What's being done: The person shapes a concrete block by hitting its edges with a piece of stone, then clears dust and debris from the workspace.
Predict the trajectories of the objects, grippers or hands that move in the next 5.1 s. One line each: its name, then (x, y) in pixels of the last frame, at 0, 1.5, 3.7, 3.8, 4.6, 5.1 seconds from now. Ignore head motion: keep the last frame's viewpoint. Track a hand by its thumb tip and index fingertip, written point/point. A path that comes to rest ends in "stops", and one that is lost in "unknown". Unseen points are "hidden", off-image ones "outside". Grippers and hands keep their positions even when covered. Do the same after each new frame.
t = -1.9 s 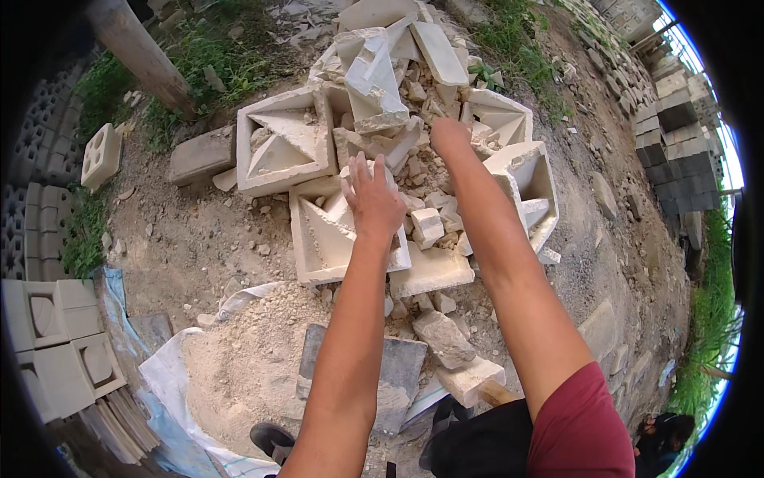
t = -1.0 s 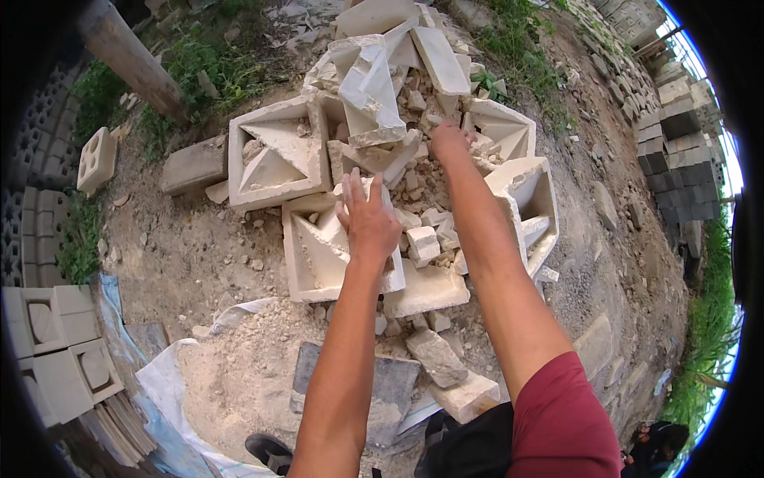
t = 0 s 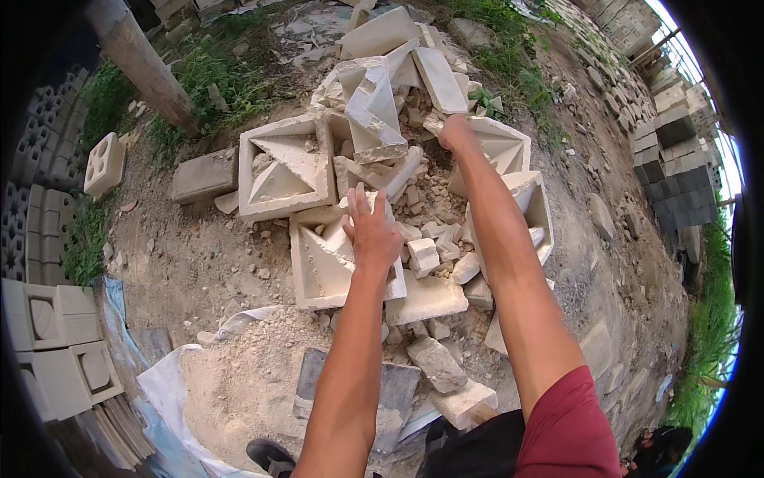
block-headed wooden mallet: (466, 404) (449, 399) (381, 388) (369, 387) (394, 442) (384, 415)
flat beige concrete block fragment: (436, 124) (334, 412) (332, 414) (329, 413) (283, 406) (289, 413)
left hand: (388, 222)/(381, 192) (319, 397)/(316, 384) (316, 414)/(323, 378) (316, 412)/(325, 378) (280, 411)/(267, 374) (288, 416)/(271, 379)
right hand: (447, 132)/(452, 128) (461, 422)/(477, 400) (382, 434)/(404, 404) (386, 426)/(399, 398) (430, 457)/(417, 434) (408, 447)/(408, 421)

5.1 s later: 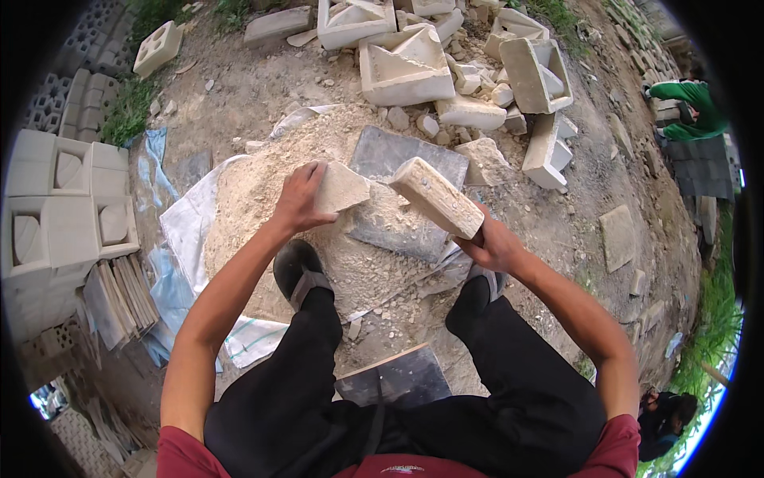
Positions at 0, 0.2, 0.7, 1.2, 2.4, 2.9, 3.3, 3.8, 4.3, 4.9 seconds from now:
block-headed wooden mallet: (438, 200) (438, 194) (435, 192) (434, 189) (424, 177) (426, 181) (418, 175) (433, 175) (433, 190) (427, 191)
left hand: (330, 216)/(324, 161) (335, 218)/(327, 161) (383, 245)/(392, 201) (397, 245)/(404, 205) (382, 226)/(379, 182) unknown
right hand: (460, 244)/(463, 205) (452, 239)/(464, 204) (448, 235)/(462, 203) (446, 232)/(462, 203) (437, 229)/(457, 200) (439, 228)/(458, 201) (434, 227)/(451, 201) (445, 221)/(462, 198) (454, 226)/(464, 202) (465, 230)/(464, 207)

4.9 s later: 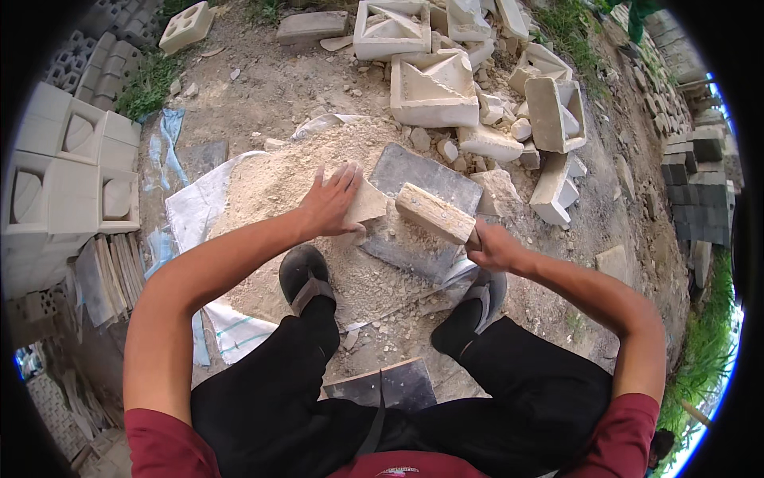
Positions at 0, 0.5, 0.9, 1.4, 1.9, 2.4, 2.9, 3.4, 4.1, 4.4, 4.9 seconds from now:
block-headed wooden mallet: (436, 214) (444, 158) (449, 205) (441, 217) (456, 204) (420, 197) (451, 188) (433, 198) (424, 206) (414, 218) (459, 218)
flat beige concrete block fragment: (357, 201) (346, 224) stops
left hand: (356, 230)/(358, 175) (387, 157)/(377, 148) (408, 255)/(392, 231) (400, 231)/(383, 205) (401, 220)/(402, 210) (390, 218)/(405, 217) (401, 218)/(405, 214) (397, 216)/(407, 211) (362, 213)/(373, 199) (373, 219)/(385, 205) (396, 219)/(411, 214)
right hand: (469, 254)/(469, 233) (460, 219)/(470, 212) (436, 255)/(457, 244) (423, 257)/(435, 258) (430, 251)/(441, 247) (403, 253)/(421, 248) (428, 242)/(438, 237) (418, 256)/(434, 248) (407, 255)/(424, 252) (408, 259)/(423, 257) (437, 261)/(454, 260)

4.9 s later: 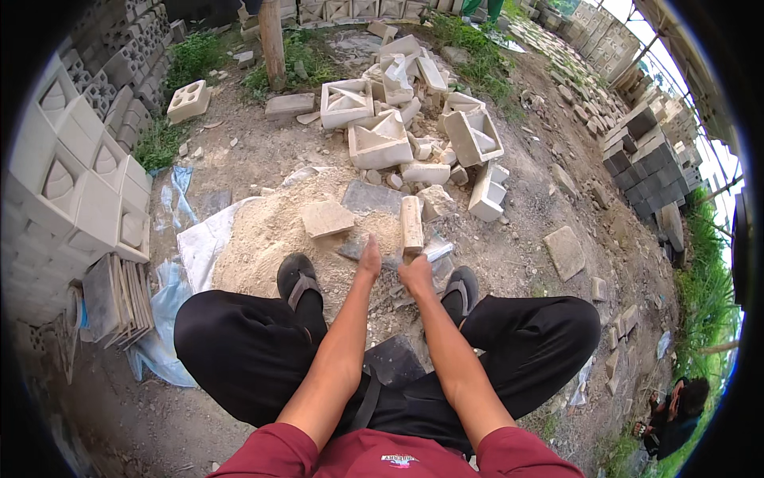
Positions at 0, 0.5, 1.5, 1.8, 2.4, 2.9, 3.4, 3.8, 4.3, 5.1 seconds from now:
block-headed wooden mallet: (412, 225) (401, 222) (387, 214) (378, 212) (395, 218) (384, 212) (395, 225) (379, 223) (374, 195) (375, 208)
flat beige concrete block fragment: (327, 219) (327, 219) (327, 219) (327, 219) (327, 219) (327, 218) (332, 219) (325, 212) (313, 215) (327, 234)
left hand: (365, 233)/(376, 233) (351, 230)/(359, 227) (360, 233)/(367, 231) (357, 229)/(362, 228) (372, 245)/(358, 235) (351, 232)/(334, 217) (338, 235)/(309, 204) (343, 228)/(306, 216) (336, 223)/(293, 230) (344, 248)/(304, 245)
right hand: (401, 260)/(416, 261) (393, 254)/(407, 257) (383, 251)/(398, 252) (376, 248)/(392, 244) (403, 259)/(418, 248) (402, 248)/(412, 234) (398, 262)/(411, 255) (383, 262)/(398, 255) (371, 238)/(384, 238) (377, 241)/(387, 242)

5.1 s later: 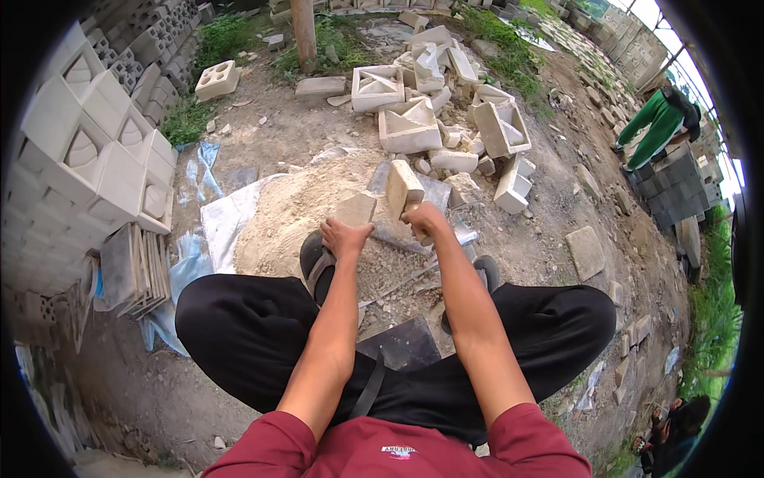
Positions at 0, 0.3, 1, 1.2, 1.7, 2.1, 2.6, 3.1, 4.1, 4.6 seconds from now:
block-headed wooden mallet: (403, 189) (414, 206) (427, 201) (415, 215) (427, 206) (421, 202) (417, 197) (425, 192) stops
flat beige concrete block fragment: (355, 210) (365, 213) (370, 216) (370, 218) (388, 216) stops
left hand: (370, 226)/(330, 221) (382, 229)/(343, 218) (382, 232)/(344, 219) (383, 233)/(345, 220) (386, 239)/(369, 198) stops
right hand: (403, 222)/(413, 224) (416, 235)/(427, 234) (415, 242)/(428, 241) (411, 248)/(423, 246) (426, 244)/(435, 237) (417, 238)/(428, 232) (418, 235)/(430, 230) (419, 235)/(429, 227) stops

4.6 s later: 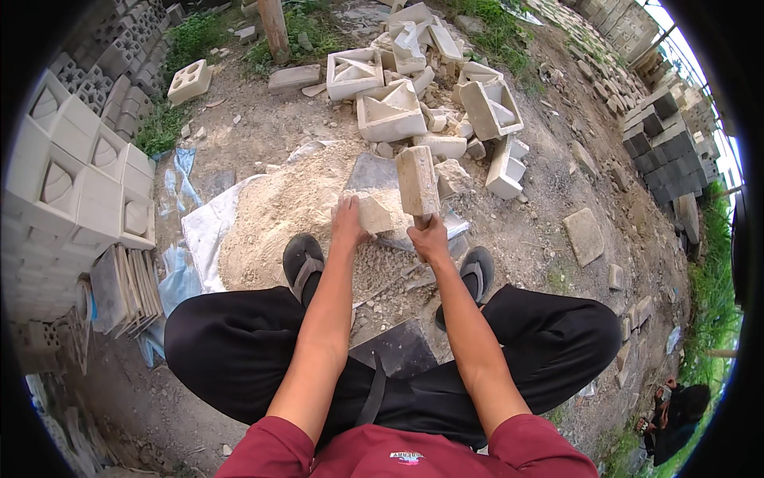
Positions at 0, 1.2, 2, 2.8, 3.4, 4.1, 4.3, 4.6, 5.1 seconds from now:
block-headed wooden mallet: (417, 182) (407, 195) (393, 200) (408, 181) (379, 206) (388, 190) (380, 203) (383, 180) (416, 184)
flat beige concrete block fragment: (372, 215) (362, 209) (361, 209) (357, 211) (325, 194) (333, 200) (332, 204) stops
left hand: (374, 236)/(356, 195) (367, 229)/(336, 202) (369, 230)/(336, 206) (373, 226)/(331, 204) (352, 193)/(304, 200) (305, 186)/(325, 185) (294, 197)/(326, 189) (289, 196)/(319, 192) (302, 196)/(323, 198)
right hand: (414, 230)/(424, 219) (402, 235)/(417, 231) (389, 234)/(408, 229) (401, 222)/(416, 222) (382, 241)/(400, 236) (389, 229)/(405, 224) (383, 241)/(401, 235) (382, 224)/(399, 218) (415, 229)/(433, 223)

